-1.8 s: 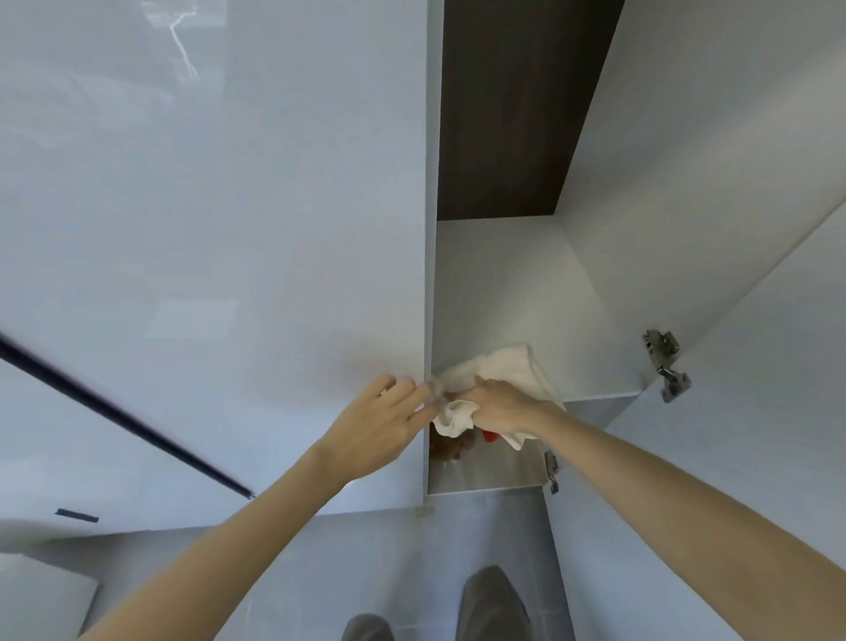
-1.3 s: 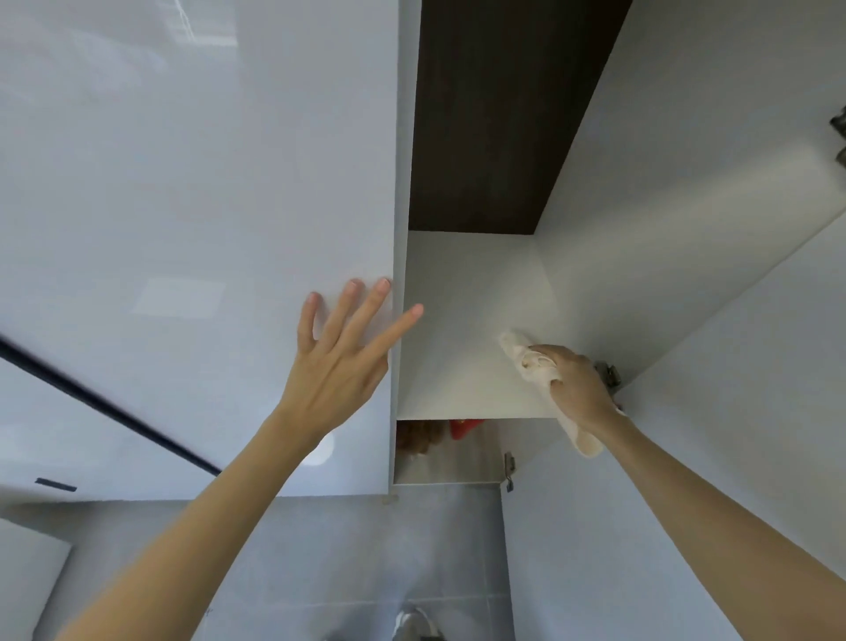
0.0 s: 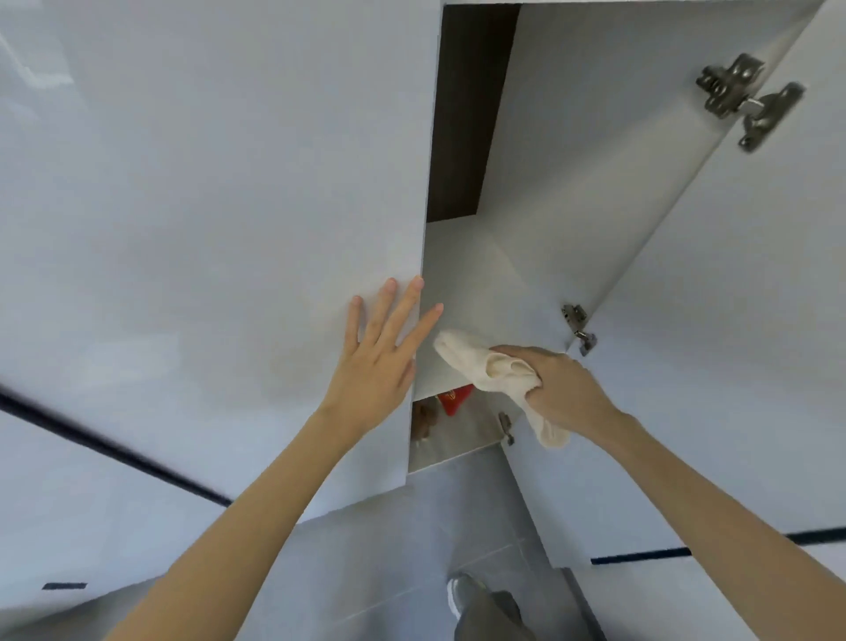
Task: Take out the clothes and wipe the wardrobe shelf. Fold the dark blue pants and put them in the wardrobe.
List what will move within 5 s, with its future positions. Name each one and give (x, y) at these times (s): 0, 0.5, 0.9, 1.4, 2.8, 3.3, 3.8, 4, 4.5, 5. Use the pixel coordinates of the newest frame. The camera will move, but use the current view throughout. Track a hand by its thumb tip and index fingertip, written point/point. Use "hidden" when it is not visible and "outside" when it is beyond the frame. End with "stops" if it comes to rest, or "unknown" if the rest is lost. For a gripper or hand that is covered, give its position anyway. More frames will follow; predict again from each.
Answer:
cream wiping cloth: (508, 381) (597, 632) outside outside outside outside outside outside outside hidden
left hand: (401, 352)/(431, 299) (511, 493)/(563, 450) outside outside outside outside unknown
right hand: (531, 381)/(492, 347) outside/(639, 625) outside outside outside outside unknown

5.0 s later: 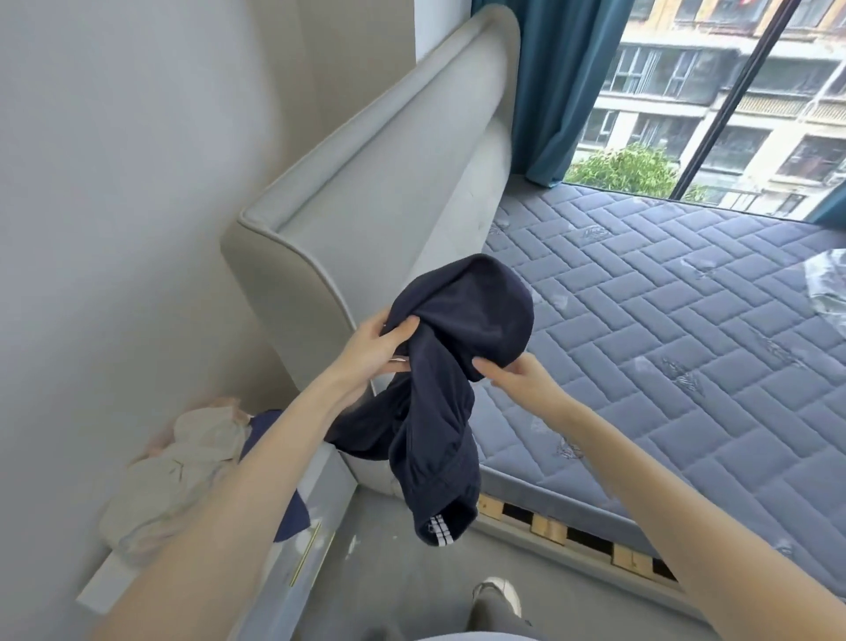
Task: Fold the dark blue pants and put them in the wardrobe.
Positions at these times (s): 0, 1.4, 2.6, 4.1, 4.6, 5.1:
dark blue pants with white stripes: (439, 383) (602, 394) (638, 370) (554, 374) (619, 394) (634, 440)
left hand: (418, 315)/(424, 308) (610, 356)/(598, 317) (620, 305)/(607, 302) (577, 183)/(572, 203) (690, 288)/(690, 271) (677, 321)/(675, 312)
right hand: (474, 360)/(473, 361) (730, 214)/(736, 227) (765, 255)/(749, 247) (616, 250)/(610, 232) (764, 277)/(771, 282) (754, 323)/(750, 314)

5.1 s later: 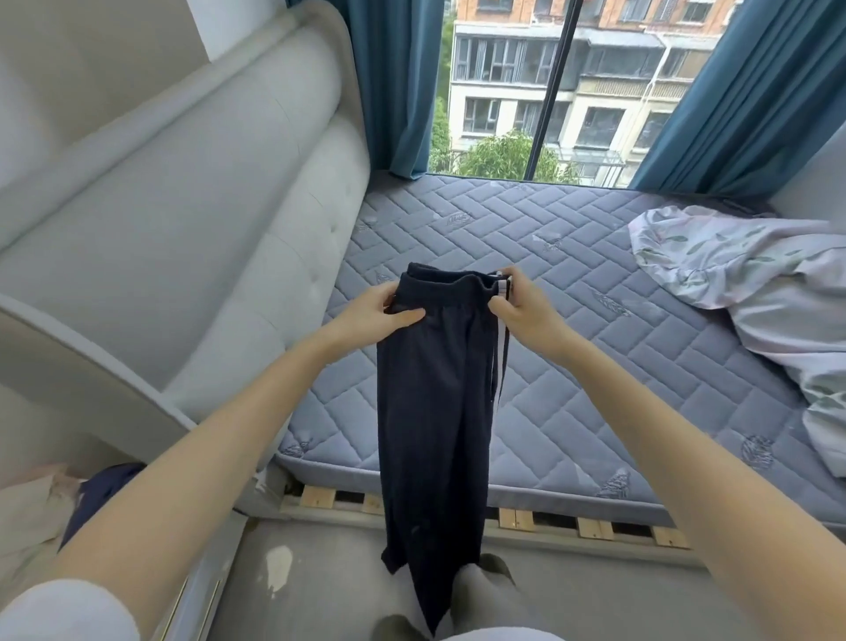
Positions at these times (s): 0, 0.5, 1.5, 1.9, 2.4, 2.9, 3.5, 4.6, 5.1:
dark blue pants with white stripes: (436, 423) (445, 315) (429, 375) (423, 410) (425, 437) (427, 444) (431, 465) (440, 476) (462, 447)
left hand: (425, 309)/(428, 299) (429, 215)/(428, 217) (398, 354)/(411, 339) (403, 430)/(398, 427) (403, 434)/(388, 427) (402, 431)/(399, 434) (408, 474)/(404, 456) (411, 462)/(392, 430) (436, 422)/(428, 416)
right hand: (493, 299)/(489, 291) (483, 222)/(476, 211) (465, 353)/(448, 338) (461, 453)/(443, 438) (442, 431)/(455, 426) (439, 424)/(446, 428) (454, 456)/(458, 449) (463, 455)/(478, 406) (497, 404)/(500, 380)

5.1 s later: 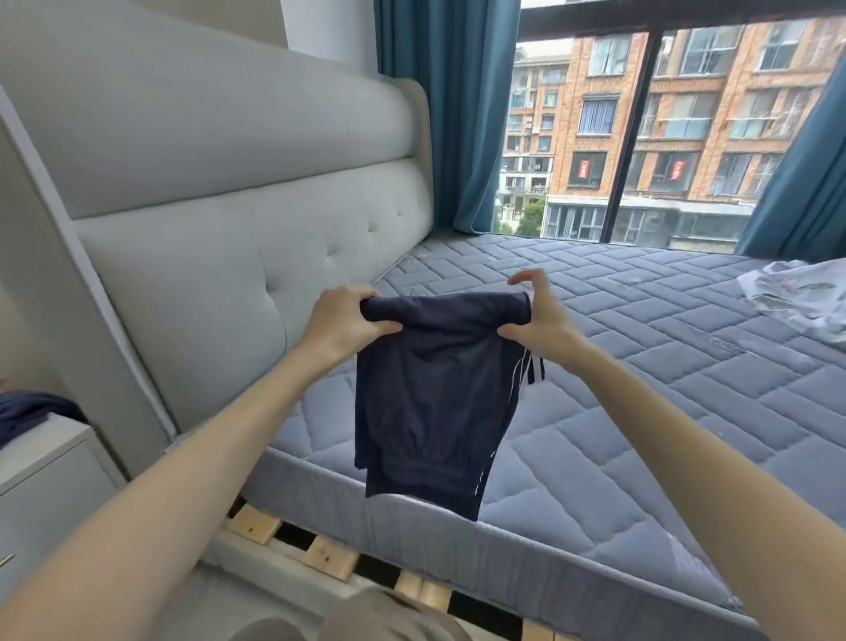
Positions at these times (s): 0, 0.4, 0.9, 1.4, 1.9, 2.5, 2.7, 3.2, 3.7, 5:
dark blue pants with white stripes: (439, 390) (483, 297) (490, 429) (486, 430) (484, 421) (484, 431) (486, 435) (488, 436) (486, 440) (212, 68)
left hand: (399, 325)/(388, 315) (434, 306)/(431, 293) (450, 473)/(437, 478) (445, 413)/(440, 410) (431, 406)/(426, 402) (433, 444)/(430, 458) (433, 443)/(411, 424) (476, 436)/(465, 408) (458, 437)/(451, 410) (145, 49)/(127, 31)
right hand: (505, 327)/(511, 285) (552, 301)/(548, 272) (556, 464)/(556, 453) (522, 407)/(536, 372) (517, 383)/(546, 365) (541, 425)/(552, 421) (553, 430)/(549, 390) (501, 428)/(506, 401) (504, 422)/(518, 397) (249, 46)/(272, 17)

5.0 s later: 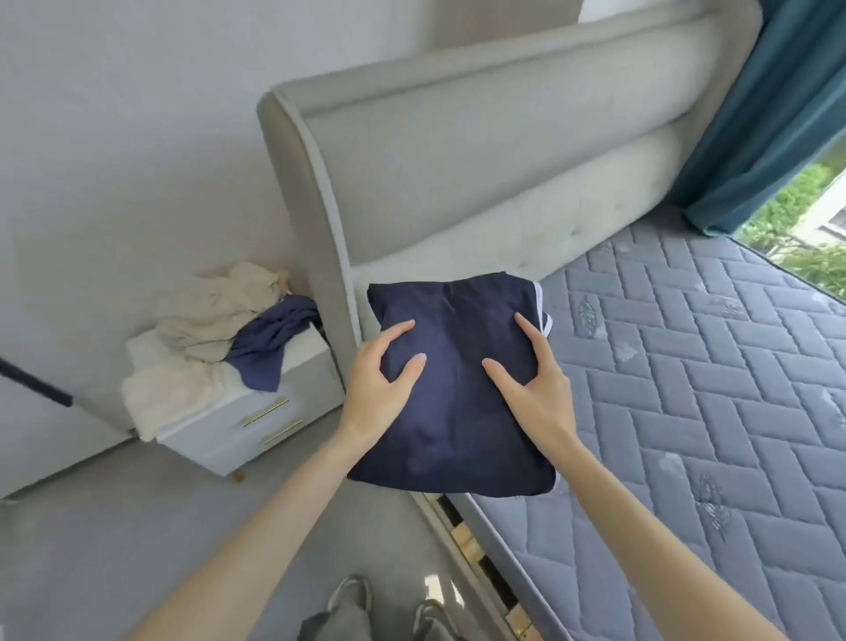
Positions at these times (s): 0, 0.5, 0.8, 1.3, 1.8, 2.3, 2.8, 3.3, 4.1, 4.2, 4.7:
dark blue pants with white stripes: (456, 383) (76, 397) outside outside outside outside outside outside outside stops
left hand: (423, 354)/(417, 320) (18, 383)/outside outside outside outside outside outside outside outside outside outside
right hand: (487, 359)/(518, 312) (107, 336)/(103, 264) outside outside outside outside outside outside outside outside (56, 311)/(53, 308)

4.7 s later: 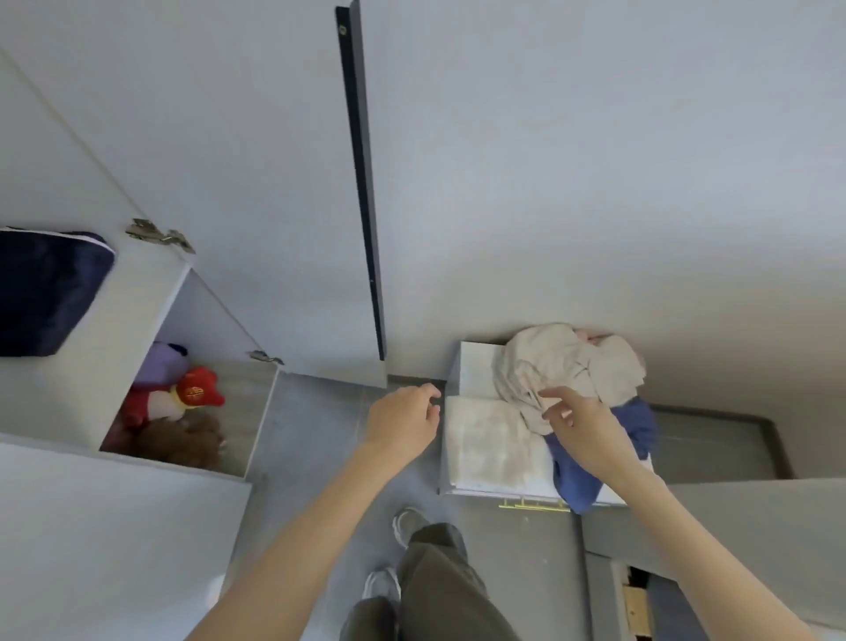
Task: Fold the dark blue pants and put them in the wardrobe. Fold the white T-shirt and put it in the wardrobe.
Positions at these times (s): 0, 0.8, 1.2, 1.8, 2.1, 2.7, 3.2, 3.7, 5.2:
white printed T-shirt: (562, 367) (562, 367) (548, 379) (609, 347) (647, 303) (683, 209) (779, 426) outside outside
left hand: (435, 397)/(440, 386) (519, 446)/(503, 427) (523, 444)/(508, 419) (645, 303)/(624, 254) (720, 217)/(709, 187) outside outside outside outside
right hand: (551, 411)/(539, 393) (614, 388)/(605, 370) (600, 374)/(604, 371) (700, 252)/(691, 250) (845, 128)/(833, 127) outside outside unknown

